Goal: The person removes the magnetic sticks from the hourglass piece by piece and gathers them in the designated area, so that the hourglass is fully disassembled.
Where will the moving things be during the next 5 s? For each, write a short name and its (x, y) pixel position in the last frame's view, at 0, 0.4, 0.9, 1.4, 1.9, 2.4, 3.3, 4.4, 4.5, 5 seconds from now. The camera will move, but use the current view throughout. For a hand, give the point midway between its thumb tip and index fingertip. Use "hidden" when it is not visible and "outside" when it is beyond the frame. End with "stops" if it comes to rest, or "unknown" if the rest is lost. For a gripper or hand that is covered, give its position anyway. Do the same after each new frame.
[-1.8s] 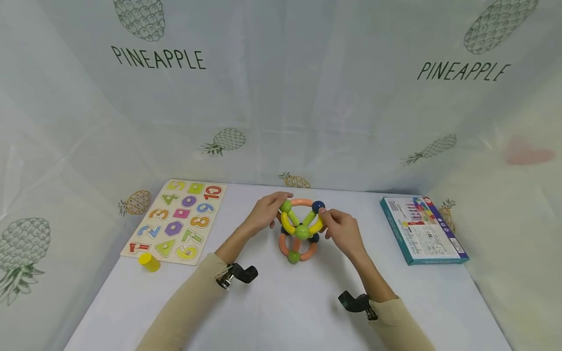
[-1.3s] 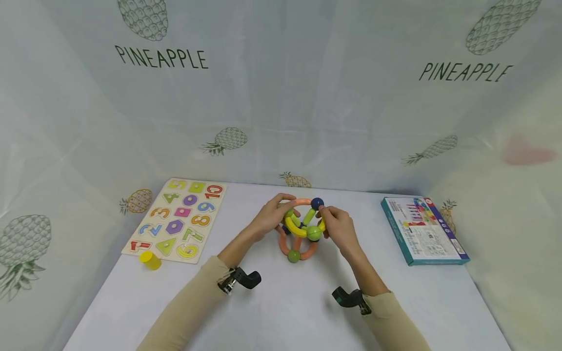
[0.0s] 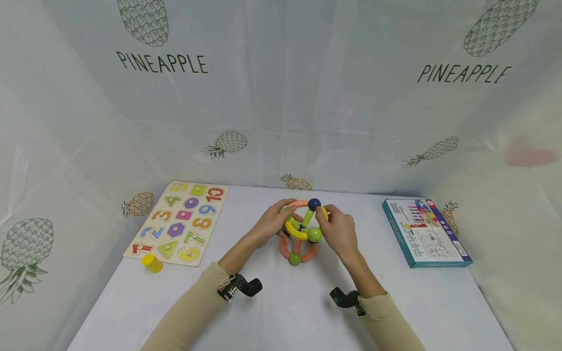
magnetic stick-and-ball hourglass: (300, 236) (299, 237) (295, 238) (291, 239) stops
curved yellow magnetic stick: (325, 214) (327, 213) (334, 224) (326, 224) (330, 222) (334, 220) hidden hidden hidden hidden
short light green magnetic stick: (307, 217) (307, 217) (303, 219) (300, 221) stops
right hand: (320, 213) (324, 211) (335, 219) (335, 227) (338, 228) (339, 221) (303, 209) stops

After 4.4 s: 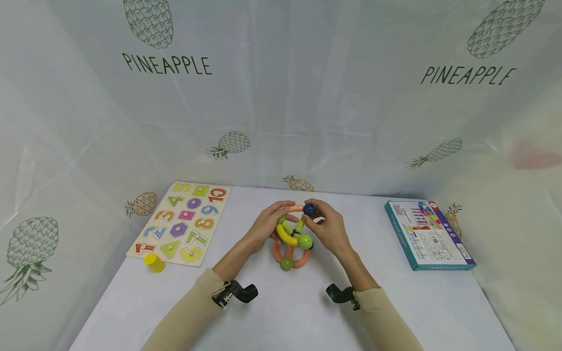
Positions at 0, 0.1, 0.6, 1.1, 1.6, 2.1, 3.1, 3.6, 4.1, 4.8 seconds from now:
dark blue magnetic ball: (309, 210) (309, 210) (310, 210) (309, 209) (309, 210) (311, 209) (314, 208) (336, 211) (347, 231) (334, 261)
right hand: (306, 212) (306, 212) (306, 212) (305, 212) (306, 212) (307, 210) (311, 209) (335, 213) (347, 232) (335, 265)

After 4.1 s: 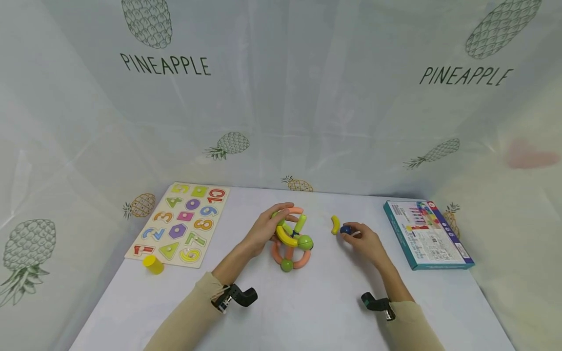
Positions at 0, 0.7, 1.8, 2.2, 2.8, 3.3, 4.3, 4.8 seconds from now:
dark blue magnetic ball: (346, 231) (334, 261) (335, 266) stops
short light green magnetic stick: (300, 223) (300, 224) (300, 224) (300, 224) (300, 223) (308, 220) (343, 245) (343, 246)
right hand: (346, 232) (335, 265) (321, 236) (302, 226) (299, 226) (307, 224) (346, 244) (346, 244)

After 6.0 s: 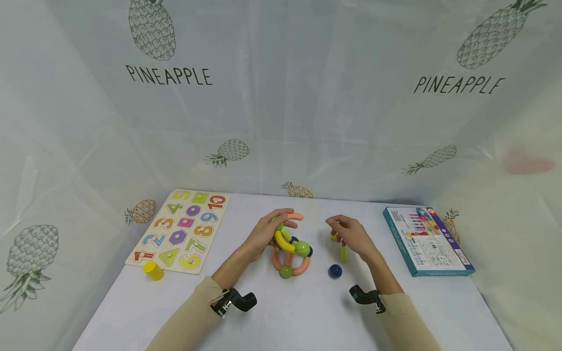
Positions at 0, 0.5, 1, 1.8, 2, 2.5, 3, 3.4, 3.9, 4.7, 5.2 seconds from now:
curved salmon pink magnetic stick: (296, 215) (292, 214) (291, 213) (296, 217) (294, 216) (293, 215) (299, 214) (328, 214) (346, 228) (337, 230) (332, 230)
right hand: (330, 224) (293, 216) (296, 215) (299, 217) (292, 218) (289, 215) (297, 212) (328, 214) (348, 220) (340, 227) (336, 226)

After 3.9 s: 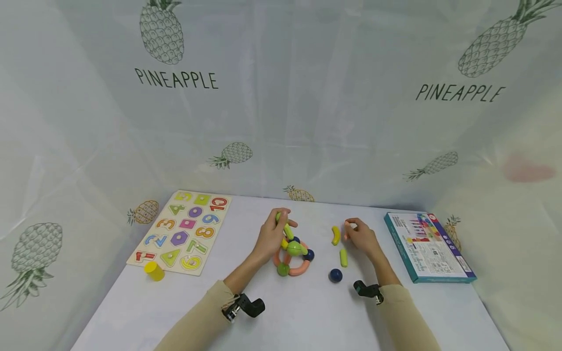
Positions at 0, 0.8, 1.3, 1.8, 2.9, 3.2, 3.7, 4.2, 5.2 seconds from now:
curved salmon pink magnetic stick: (347, 232) (338, 234) (333, 234) hidden (334, 232) stops
light green magnetic ball: (278, 217) (279, 217) (279, 217) (284, 213) (291, 215) (292, 214) (295, 213) (296, 214) (304, 211)
left hand: (289, 213) (290, 213) (289, 213) (294, 210) (294, 217) (294, 224) stops
right hand: (349, 224) (341, 231) (337, 230) (310, 214) (291, 218) (291, 218) (294, 216) (294, 216) (304, 213)

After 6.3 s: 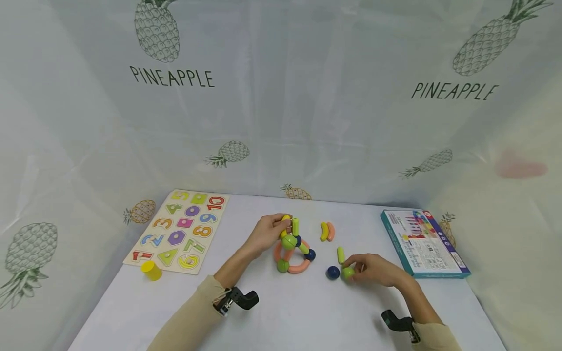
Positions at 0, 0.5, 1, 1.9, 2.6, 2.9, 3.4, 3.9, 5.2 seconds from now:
short light green magnetic stick: (295, 226) (295, 226) (295, 227) (295, 227) (294, 225) (294, 225) (303, 220) (343, 230) (347, 255)
right hand: (349, 276) (346, 277) (347, 275) (319, 240) (293, 228) (292, 229) (304, 222) (344, 230) (348, 254)

